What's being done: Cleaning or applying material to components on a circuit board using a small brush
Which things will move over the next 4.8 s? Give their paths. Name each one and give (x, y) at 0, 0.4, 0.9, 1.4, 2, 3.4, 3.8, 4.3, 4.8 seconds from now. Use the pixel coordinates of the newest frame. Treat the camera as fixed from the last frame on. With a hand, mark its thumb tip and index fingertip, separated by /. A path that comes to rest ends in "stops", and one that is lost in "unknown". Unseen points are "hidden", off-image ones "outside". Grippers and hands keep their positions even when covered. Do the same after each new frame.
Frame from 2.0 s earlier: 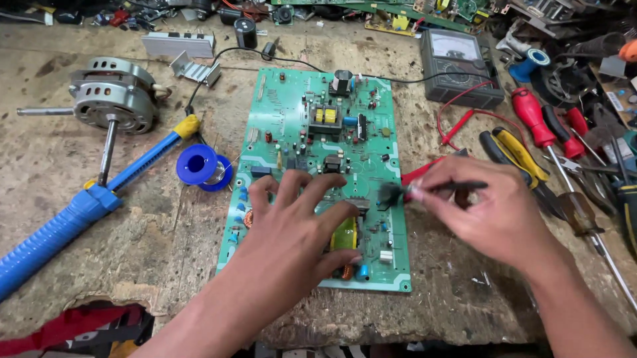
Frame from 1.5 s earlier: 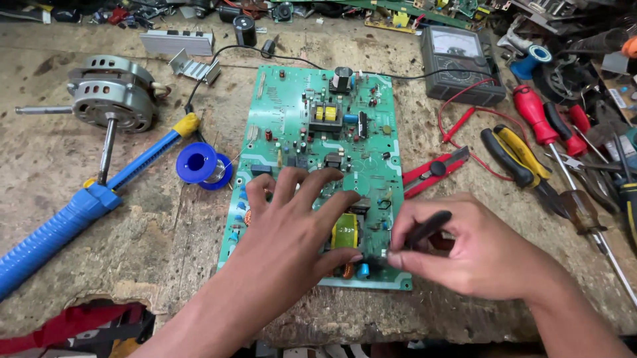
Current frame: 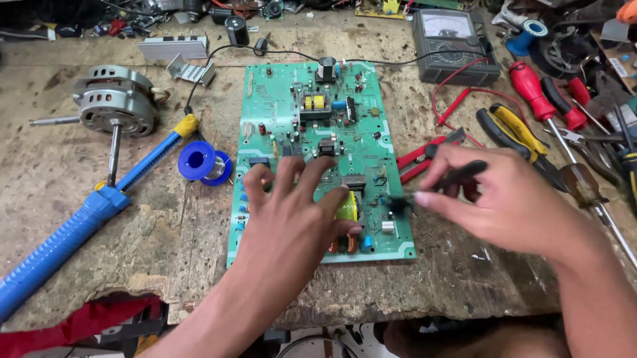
small black brush: (438, 186) (430, 189) (430, 193) (422, 201) (391, 134) (395, 132) (436, 107) (393, 138) (384, 135)
left hand: (356, 232)/(338, 200) (349, 230)/(344, 197) (346, 230)/(333, 199) (343, 230)/(326, 201) (340, 239)/(330, 196) (342, 235)/(330, 191) stops
right hand: (423, 204)/(423, 195) (419, 205)/(419, 199) (417, 211)/(415, 199) (402, 223)/(404, 213) (371, 147)/(383, 139) (385, 140)/(391, 138) (421, 117)/(432, 111) (374, 149)/(387, 145) (370, 136)/(381, 148)

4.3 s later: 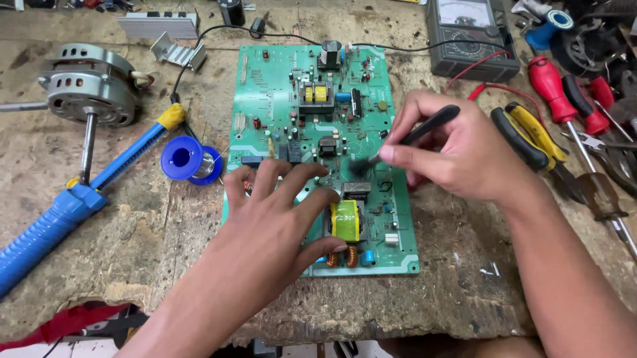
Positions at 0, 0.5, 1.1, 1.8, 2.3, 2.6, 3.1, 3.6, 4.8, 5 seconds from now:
small black brush: (404, 142) (393, 138) (396, 129) (415, 98) (390, 120) (375, 116) (328, 129) (315, 146) (342, 141) (339, 149)
left hand: (341, 247)/(330, 197) (341, 245)/(330, 198) (342, 244)/(331, 198) (342, 245)/(331, 197) (338, 248)/(331, 198) (282, 198)/(270, 163) (253, 195)/(265, 175) (267, 185)/(265, 167) (269, 183)/(265, 167) (274, 185)/(266, 166)
right hand: (382, 153)/(397, 150) (378, 138)/(389, 152) (391, 124)/(397, 127) (402, 106)/(400, 96) (381, 129)/(372, 119) (364, 122)/(361, 111) (310, 137)/(308, 126) (296, 155)/(291, 140) (332, 149)/(329, 136) (325, 163)/(316, 149)

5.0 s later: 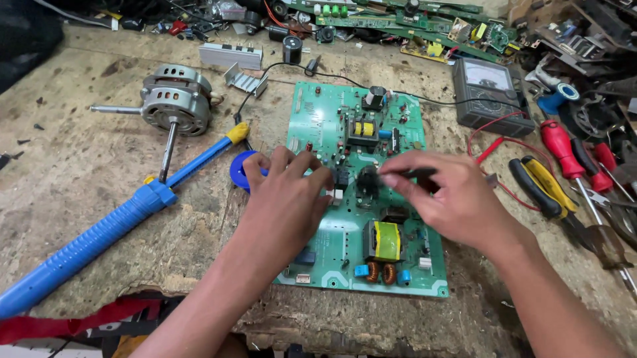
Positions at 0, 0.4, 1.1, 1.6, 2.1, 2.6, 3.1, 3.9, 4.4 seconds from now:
small black brush: (400, 176) (423, 181) (392, 191) (373, 200) (363, 221) (362, 215) (331, 259) (337, 275) (313, 307)
left hand: (329, 201)/(324, 184) (327, 201)/(324, 184) (327, 200)/(324, 186) (316, 197)/(323, 186) (317, 198)/(322, 186) (318, 199)/(321, 187) (312, 196)/(320, 188) (329, 205)/(320, 186) (312, 191)/(323, 190)
right hand: (387, 186)/(379, 173) (411, 187)/(402, 179) (379, 195)/(371, 190) (360, 209)/(353, 200) (354, 232)/(350, 221) (351, 217)/(350, 208) (319, 272)/(309, 267) (329, 291)/(317, 279) (304, 320)/(281, 317)

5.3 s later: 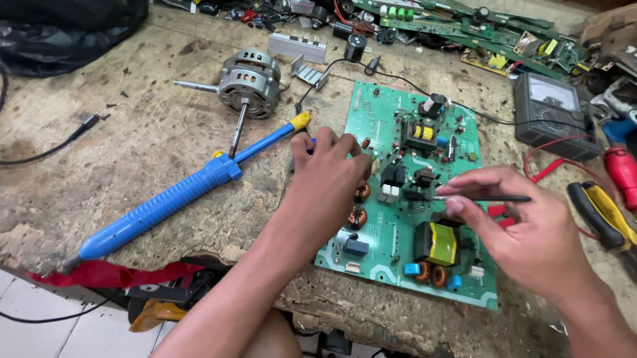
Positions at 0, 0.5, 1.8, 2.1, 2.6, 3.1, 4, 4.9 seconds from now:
small black brush: (464, 198) (406, 177) (392, 164) (397, 157) (388, 162) (415, 112) (418, 119) (449, 148)
left hand: (327, 188)/(359, 172) (355, 190)/(357, 173) (344, 220)/(361, 171) (335, 216)/(358, 170) (341, 217)/(359, 171) (353, 199)/(358, 184) (350, 198)/(359, 184) (363, 189)/(364, 179)
right hand: (451, 206)/(451, 187) (397, 188)/(398, 174) (387, 164)/(383, 164) (393, 157)/(395, 159) (383, 164)/(381, 165) (410, 115)/(413, 114) (419, 123)/(418, 121) (439, 144)/(439, 148)

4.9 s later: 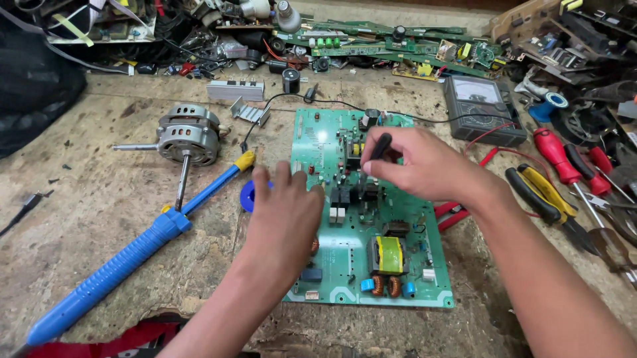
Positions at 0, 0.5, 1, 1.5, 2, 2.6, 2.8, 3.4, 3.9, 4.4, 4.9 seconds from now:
small black brush: (371, 167) (370, 186) (378, 156) (365, 153) (412, 112) (396, 154) (402, 132) (423, 173) (410, 178) (403, 157) (406, 178)
left hand: (309, 216)/(309, 207) (306, 208)/(316, 199) (304, 246)/(311, 196) (303, 245)/(312, 194) (299, 240)/(311, 196) (299, 241)/(312, 195) (298, 234)/(313, 198) (303, 245)/(312, 195) (297, 237)/(313, 195) (304, 239)/(314, 196) (303, 240)/(315, 195)
right hand: (361, 165)/(364, 169) (367, 184)/(362, 187) (376, 158)/(374, 161) (368, 160)/(362, 160) (410, 122)/(410, 117) (393, 160)/(397, 159) (400, 142)/(397, 140) (424, 175)/(424, 178) (408, 182)/(407, 183) (395, 159)/(408, 164) (402, 186)/(410, 191)

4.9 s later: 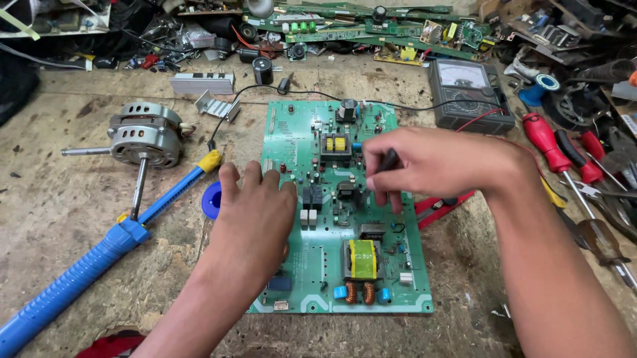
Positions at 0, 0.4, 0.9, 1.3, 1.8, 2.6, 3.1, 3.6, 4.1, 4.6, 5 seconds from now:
small black brush: (375, 179) (375, 192) (366, 177) (362, 178) (371, 195) (368, 180) (384, 194) (405, 146) (408, 196) (401, 210) (416, 273)
left hand: (273, 246)/(284, 198) (268, 239)/(282, 199) (264, 228)/(283, 198) (265, 225)/(283, 199) (267, 223)/(284, 200) (267, 223)/(284, 201) (266, 222)/(284, 198) (266, 226)/(283, 200) (268, 242)/(284, 198) (270, 244)/(283, 199) (271, 218)/(285, 200)
right hand: (372, 187)/(380, 193) (373, 201)/(378, 205) (367, 182)/(373, 186) (356, 188)/(363, 193) (366, 204)/(377, 209) (374, 181)/(381, 187) (378, 203)/(388, 210) (414, 150)/(411, 157) (399, 205)/(412, 212) (397, 212)/(408, 215) (407, 278)/(420, 284)

